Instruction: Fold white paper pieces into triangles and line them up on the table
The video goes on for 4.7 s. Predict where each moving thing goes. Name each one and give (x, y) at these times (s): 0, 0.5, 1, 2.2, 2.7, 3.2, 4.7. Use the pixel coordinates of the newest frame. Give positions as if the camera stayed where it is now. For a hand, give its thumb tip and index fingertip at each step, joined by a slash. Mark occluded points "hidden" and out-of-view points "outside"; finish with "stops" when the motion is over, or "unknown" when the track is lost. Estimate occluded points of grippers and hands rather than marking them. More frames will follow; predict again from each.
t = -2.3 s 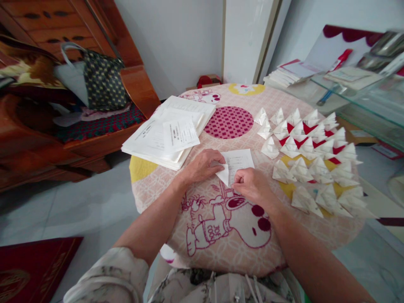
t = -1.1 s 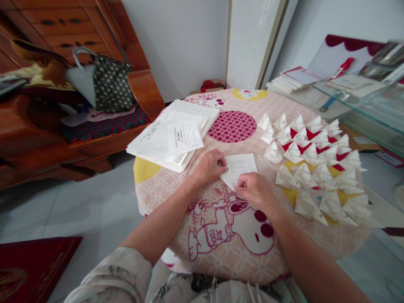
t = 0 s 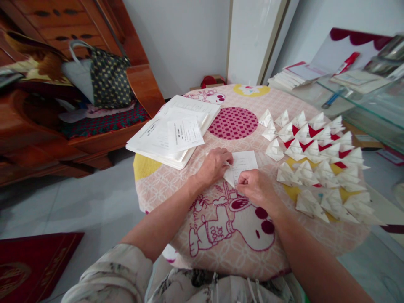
left hand: (227, 164)/(230, 166) (230, 177)/(232, 171) (231, 179)/(231, 171) (228, 177)/(232, 168) (228, 178)/(233, 168) (229, 181)/(233, 170) (227, 176)/(233, 170)
right hand: (240, 186)/(239, 189) (239, 186)/(239, 188) (239, 186)/(239, 188) (240, 186)/(239, 189) (239, 186)/(239, 189) (238, 179)/(233, 181) (237, 180)/(228, 182)

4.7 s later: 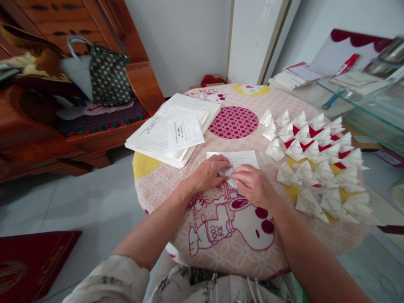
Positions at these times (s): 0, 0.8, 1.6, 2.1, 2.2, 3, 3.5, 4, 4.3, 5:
left hand: (227, 176)/(233, 169) (222, 173)/(231, 166) (203, 156)/(214, 152) (227, 177)/(232, 173) (228, 178)/(232, 173) (230, 186)/(234, 187) (230, 190)/(237, 192) (230, 190)/(238, 185) (230, 190)/(237, 189) (230, 188)/(241, 187)
right hand: (237, 180)/(228, 181) (233, 180)/(230, 187) (234, 180)/(230, 186) (239, 186)/(230, 176) (243, 187)/(230, 177) (252, 173)/(246, 174) (242, 164)/(237, 165) (237, 165)/(235, 166) stops

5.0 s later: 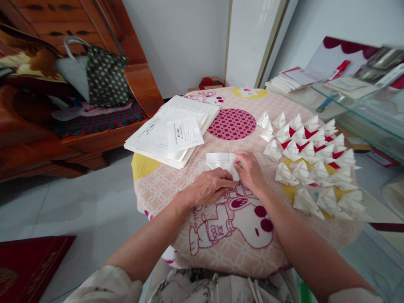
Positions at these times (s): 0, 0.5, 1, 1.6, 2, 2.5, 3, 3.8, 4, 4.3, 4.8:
left hand: (230, 188)/(240, 187) (230, 189)/(238, 190) (229, 191)/(239, 190) (227, 192)/(239, 189) (228, 192)/(239, 190) (229, 193)/(238, 190) (228, 193)/(239, 190) (231, 195)/(240, 187) (231, 195)/(240, 188) (231, 195)/(240, 187) (224, 179)/(228, 158)
right hand: (235, 164)/(233, 166) (236, 164)/(233, 165) (236, 163)/(233, 166) (244, 162)/(239, 163) (241, 175)/(236, 170) (247, 169)/(242, 165) (254, 163)/(246, 160) (242, 161)/(236, 151) (241, 160)/(236, 151) (241, 160)/(236, 152) (249, 163)/(239, 156)

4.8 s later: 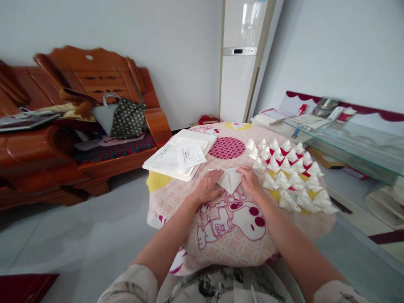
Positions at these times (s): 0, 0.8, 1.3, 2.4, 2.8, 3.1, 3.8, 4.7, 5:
left hand: (223, 190)/(225, 173) (217, 185)/(220, 170) (213, 183)/(217, 176) (211, 192)/(216, 193) (210, 191)/(215, 192) (210, 191)/(216, 193) (222, 191)/(229, 184) (228, 194)/(233, 192) (230, 190)/(232, 193)
right hand: (242, 176)/(234, 171) (244, 181)/(236, 171) (244, 181)/(240, 176) (245, 187)/(238, 190) (231, 198)/(238, 202) (228, 201)/(231, 203) (236, 189)/(236, 187) (240, 192)/(241, 178) (241, 187)/(241, 184)

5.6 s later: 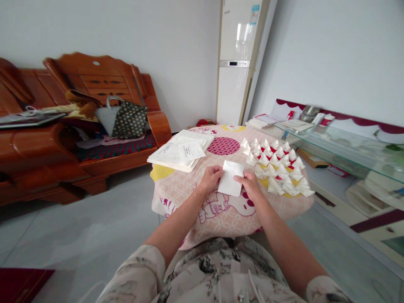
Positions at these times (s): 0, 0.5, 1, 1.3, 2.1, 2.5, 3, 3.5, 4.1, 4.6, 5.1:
small white printed paper sheet: (231, 178) (231, 180) (233, 181) (231, 183) (220, 180) (223, 178) (229, 175) (231, 173) (226, 171) stops
left hand: (226, 172)/(223, 176) (227, 173)/(222, 177) (226, 174)/(225, 175) (227, 174)/(224, 177) (218, 173)/(217, 166) (222, 170)/(231, 163) (231, 170)/(244, 166) (229, 176)/(231, 178) (228, 180)/(234, 178) (226, 181)/(234, 175) (225, 181)/(233, 175)
right hand: (235, 177)/(234, 178) (233, 180)/(232, 179) (240, 178)/(236, 175) (239, 180)/(235, 179) (230, 184)/(225, 184) (233, 176)/(230, 173) (234, 175)/(235, 177) (234, 175)/(234, 175) (232, 172)/(234, 175) stops

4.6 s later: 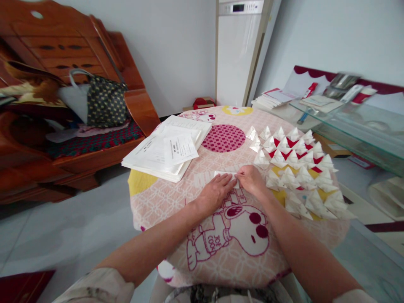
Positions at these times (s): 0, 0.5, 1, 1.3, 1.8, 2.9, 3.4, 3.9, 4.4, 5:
left hand: (227, 190)/(238, 182) (226, 190)/(236, 181) (225, 190)/(235, 181) (225, 190)/(235, 182) (227, 190)/(234, 182) (223, 193)/(232, 192) (223, 193)/(231, 192) (223, 193)/(231, 192) (226, 185)/(229, 174) (213, 185)/(227, 173)
right hand: (236, 175)/(237, 182) (237, 176)/(240, 184) (239, 176)/(240, 179) (240, 176)/(240, 180) (242, 180)/(240, 189) (236, 183)/(235, 176) (238, 186)/(235, 176) (237, 183)/(235, 175) (234, 186)/(234, 176) (235, 186)/(234, 176)

